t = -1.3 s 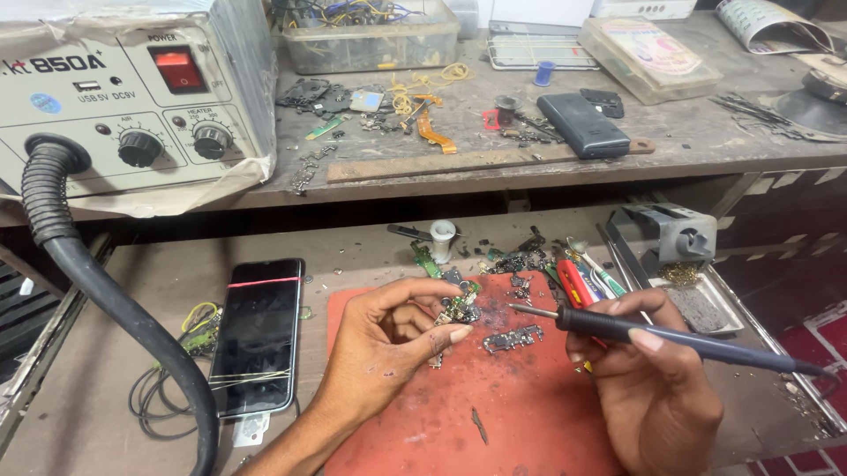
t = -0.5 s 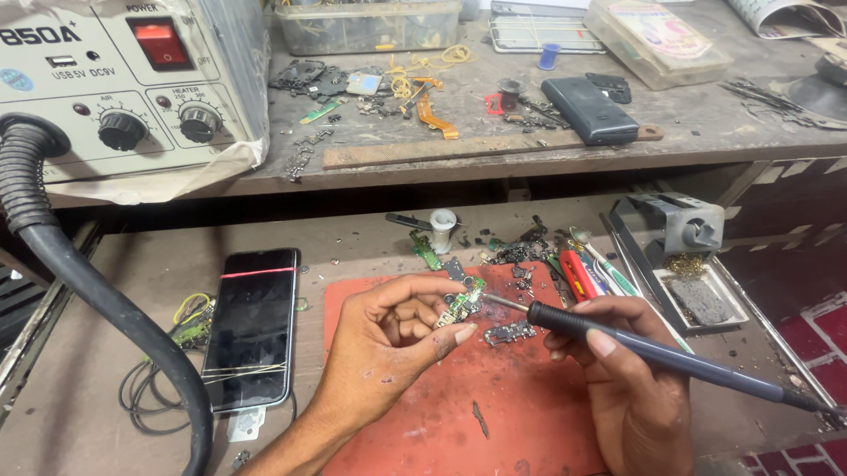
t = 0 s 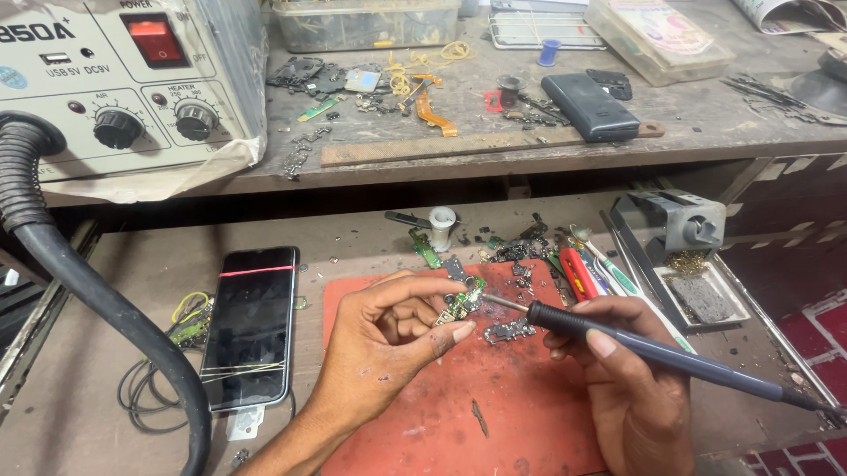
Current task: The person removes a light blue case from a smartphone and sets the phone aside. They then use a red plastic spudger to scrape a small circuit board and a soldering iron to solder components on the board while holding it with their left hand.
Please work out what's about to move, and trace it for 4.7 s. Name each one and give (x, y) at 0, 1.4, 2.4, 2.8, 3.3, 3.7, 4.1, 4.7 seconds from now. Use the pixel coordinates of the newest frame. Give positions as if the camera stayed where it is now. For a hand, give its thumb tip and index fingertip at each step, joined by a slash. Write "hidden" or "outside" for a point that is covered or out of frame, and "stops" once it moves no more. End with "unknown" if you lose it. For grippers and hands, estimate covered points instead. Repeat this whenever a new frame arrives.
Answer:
right hand: (598, 342)/(584, 311) (602, 339)/(586, 310) (604, 341)/(584, 312) (606, 343)/(586, 313) (609, 342)/(588, 313) (608, 341)/(586, 312) (607, 344)/(585, 313) (616, 346)/(592, 317)

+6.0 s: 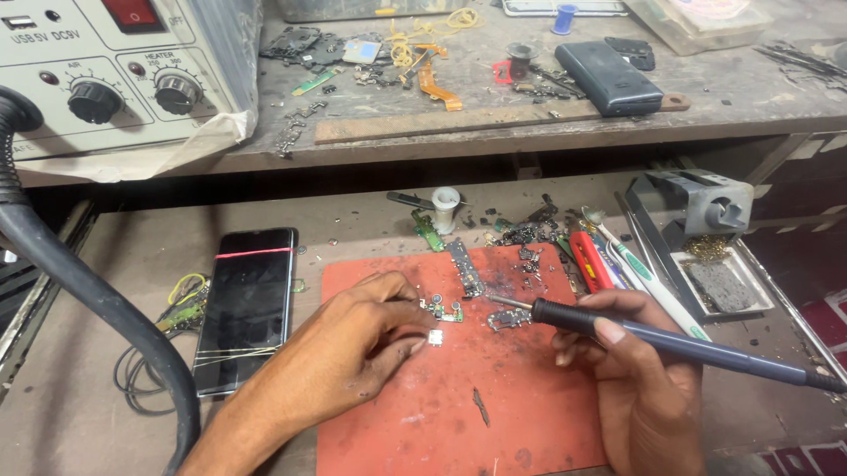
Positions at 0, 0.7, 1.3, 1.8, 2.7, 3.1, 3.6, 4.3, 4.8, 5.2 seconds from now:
blue-gray soldering iron: (651, 338) (643, 338) (623, 341) (598, 345) (604, 345) (600, 347) (592, 346) (591, 340) (586, 343) (591, 333)
left hand: (414, 350)/(432, 326) (428, 350)/(430, 330) (436, 351)/(434, 335) (421, 337)/(417, 328) (432, 345)/(432, 330) (426, 348)/(434, 328) stops
right hand: (609, 331)/(588, 303) (598, 328)/(580, 304) (562, 329)/(550, 305) (533, 340)/(532, 313) (543, 339)/(536, 315) (539, 343)/(533, 319) (534, 342)/(528, 319) (531, 340)/(526, 319) (526, 345)/(523, 323) (535, 336)/(529, 316)

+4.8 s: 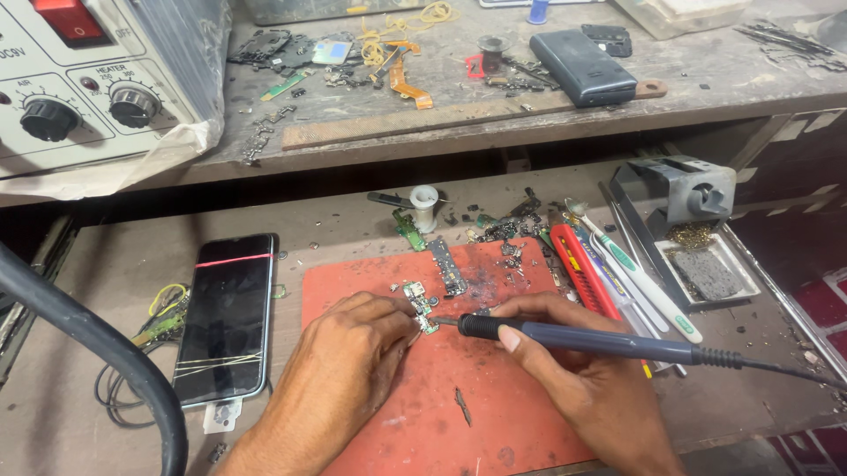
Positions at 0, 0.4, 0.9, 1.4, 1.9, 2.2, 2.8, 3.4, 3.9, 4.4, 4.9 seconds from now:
blue-gray soldering iron: (566, 337) (571, 327) (561, 327) (559, 335) (560, 339) (559, 340) (559, 342) (560, 340) (557, 342) (556, 371) (552, 379)
right hand: (507, 342)/(504, 319) (515, 332)/(510, 312) (505, 335)/(502, 318) (505, 339)/(502, 319) (508, 342)/(506, 324) (504, 342)/(502, 323) (502, 344)/(506, 324) (504, 341)/(502, 324) (501, 344)/(502, 327) (490, 353)/(499, 346) (493, 357)/(501, 347)

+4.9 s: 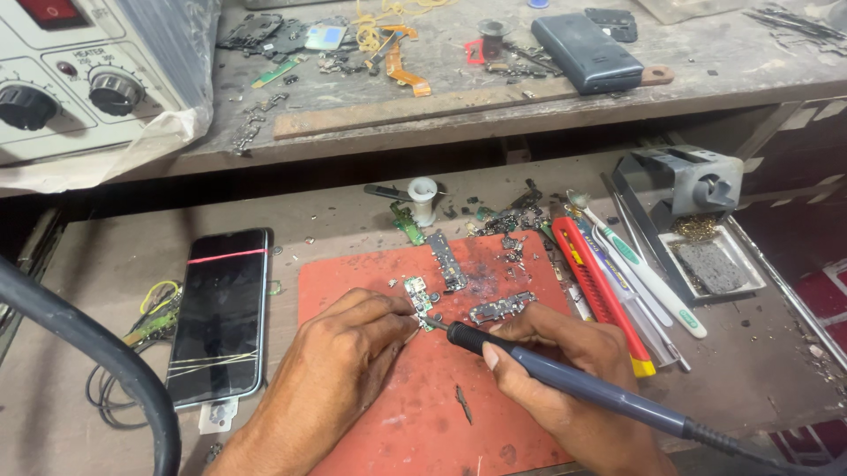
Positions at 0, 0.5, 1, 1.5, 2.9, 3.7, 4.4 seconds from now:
blue-gray soldering iron: (556, 376) (559, 381) (564, 377) (564, 374) (562, 375) (554, 379) (540, 397)
right hand: (494, 354)/(502, 343) (500, 361)/(509, 346) (500, 358)/(509, 345) (506, 353)/(512, 337) (510, 358)/(518, 338) (506, 362)/(512, 347) (505, 370)/(512, 352)

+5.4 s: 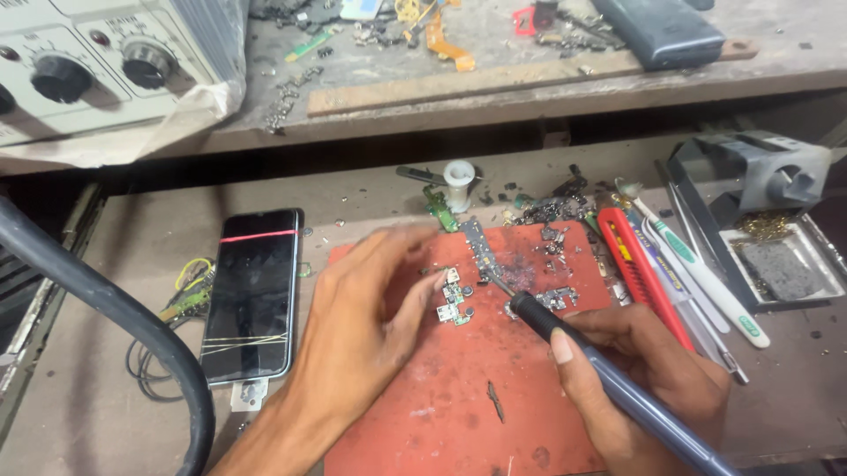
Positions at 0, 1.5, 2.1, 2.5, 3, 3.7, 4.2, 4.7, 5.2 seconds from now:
blue-gray soldering iron: (613, 385) (647, 391) (630, 398) (622, 398) (618, 397) (613, 396) stops
white solder wire spool: (458, 184) (433, 290) (445, 286) stops
left hand: (434, 283)/(432, 233) (435, 309)/(448, 282) (439, 310)/(466, 269) (438, 311)/(467, 270) (438, 313)/(468, 274) stops
right hand: (563, 340)/(576, 329) (576, 339)/(574, 334) (551, 353)/(563, 341) (545, 357)/(559, 343) (541, 357)/(555, 342) stops

